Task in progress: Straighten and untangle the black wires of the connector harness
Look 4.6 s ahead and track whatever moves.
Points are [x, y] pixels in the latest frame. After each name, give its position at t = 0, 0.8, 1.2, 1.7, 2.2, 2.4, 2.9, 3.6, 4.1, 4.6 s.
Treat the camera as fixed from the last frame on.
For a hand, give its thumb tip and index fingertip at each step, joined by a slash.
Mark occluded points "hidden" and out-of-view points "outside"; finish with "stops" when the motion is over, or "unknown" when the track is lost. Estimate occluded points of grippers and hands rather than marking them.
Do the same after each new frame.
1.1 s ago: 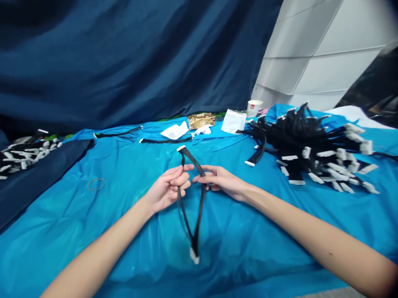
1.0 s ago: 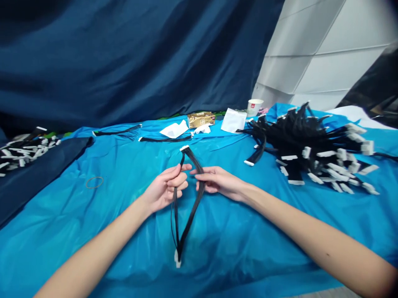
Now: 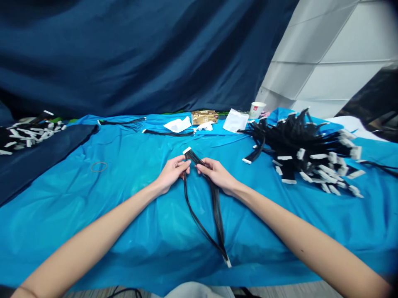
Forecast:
black wire harness with white connectors: [216, 204] [212, 211] [203, 210] [205, 210] [206, 211] [207, 209] [209, 201] [207, 198] stops
left hand: [193, 162]/[193, 165] [194, 163]/[193, 166] [195, 164]/[196, 165] [195, 162]/[191, 167] [194, 162]/[189, 167] [193, 160]/[190, 167] [195, 167]/[200, 165] [203, 192]/[201, 191] [210, 198]/[201, 198] [206, 197]/[198, 200]
right hand: [195, 165]/[199, 171] [198, 166]/[200, 170] [195, 174]/[197, 175] [195, 174]/[198, 177] [195, 173]/[199, 175] [195, 172]/[197, 174] [202, 164]/[205, 168] [208, 164]/[212, 166] stops

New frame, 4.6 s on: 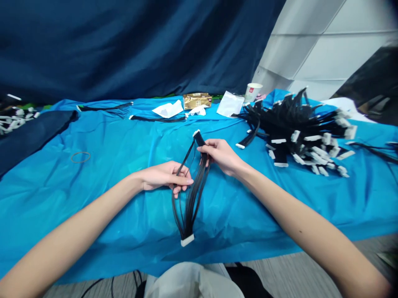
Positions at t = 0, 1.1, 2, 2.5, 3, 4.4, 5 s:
black wire harness with white connectors: [197, 185] [199, 187] [197, 190] [193, 196] [192, 197] [195, 194] [197, 191]
left hand: [195, 183]/[188, 187] [189, 181]/[186, 174] [188, 155]/[194, 158] [185, 151]/[187, 156] [185, 152]/[185, 157] [188, 157]/[187, 158] [192, 188]/[190, 191]
right hand: [197, 149]/[203, 152] [195, 148]/[201, 153] [191, 149]/[197, 156] [186, 158]/[190, 164] [185, 159]/[191, 165] [188, 156]/[195, 162] [191, 154]/[200, 159]

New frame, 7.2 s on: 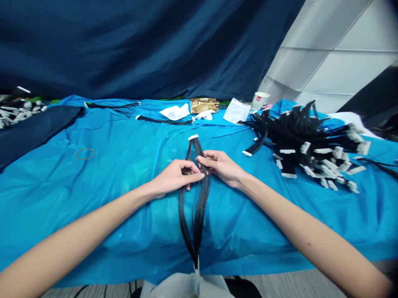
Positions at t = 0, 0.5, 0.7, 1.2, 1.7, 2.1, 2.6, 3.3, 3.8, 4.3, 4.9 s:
left hand: [206, 175]/[201, 180] [202, 175]/[195, 178] [202, 174]/[194, 178] [204, 173]/[199, 175] [203, 171]/[198, 174] [199, 171]/[196, 170] [199, 169]/[203, 175] [202, 169]/[198, 176] [197, 164]/[197, 171] [198, 165]/[195, 169] [197, 165]/[191, 170]

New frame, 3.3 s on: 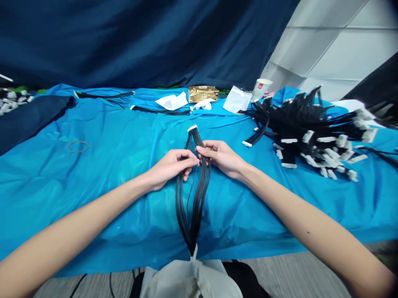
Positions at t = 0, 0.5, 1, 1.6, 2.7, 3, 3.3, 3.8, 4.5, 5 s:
left hand: [200, 160]/[197, 168] [195, 155]/[195, 162] [197, 156]/[193, 160] [195, 156]/[189, 161] [204, 168]/[198, 172] [203, 166]/[196, 171] [200, 161]/[198, 164] [197, 160]/[188, 164] [199, 164]/[201, 168] [205, 168]/[201, 170]

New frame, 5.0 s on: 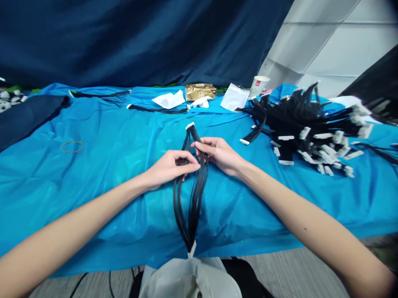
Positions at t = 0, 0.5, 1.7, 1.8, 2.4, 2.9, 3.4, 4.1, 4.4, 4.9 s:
left hand: [201, 167]/[198, 169] [195, 164]/[190, 167] [195, 166]/[195, 157] [195, 168]/[197, 169] [201, 167]/[199, 171] [200, 165]/[196, 170] [198, 163]/[192, 170] [195, 159]/[188, 167] [196, 159]/[184, 166] [197, 157]/[189, 166]
right hand: [194, 145]/[193, 150] [195, 143]/[192, 147] [195, 144]/[196, 150] [194, 144]/[195, 150] [193, 146]/[193, 152] [194, 145]/[199, 152] [196, 144]/[202, 151] stops

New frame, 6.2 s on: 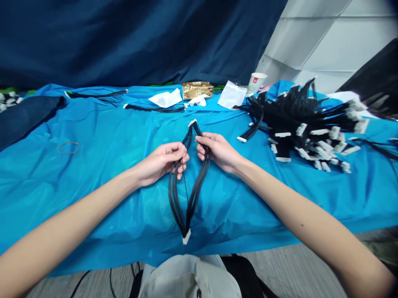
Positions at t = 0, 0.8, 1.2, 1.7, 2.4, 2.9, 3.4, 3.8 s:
black wire harness with white connectors: [200, 180] [196, 177] [190, 179] [192, 180] [194, 186] [194, 191] stops
left hand: [189, 151]/[184, 158] [186, 149]/[182, 156] [188, 153]/[183, 158] [188, 153]/[183, 158] [193, 158]/[190, 166] [196, 167]/[191, 173] [197, 170]/[190, 177] [196, 171]/[189, 177]
right hand: [194, 137]/[201, 143] [191, 143]/[194, 144] [186, 155]/[187, 159] [192, 160]/[189, 161] [191, 164]/[190, 163] [189, 149]/[191, 151] [191, 143]/[195, 148] [191, 141]/[193, 147]

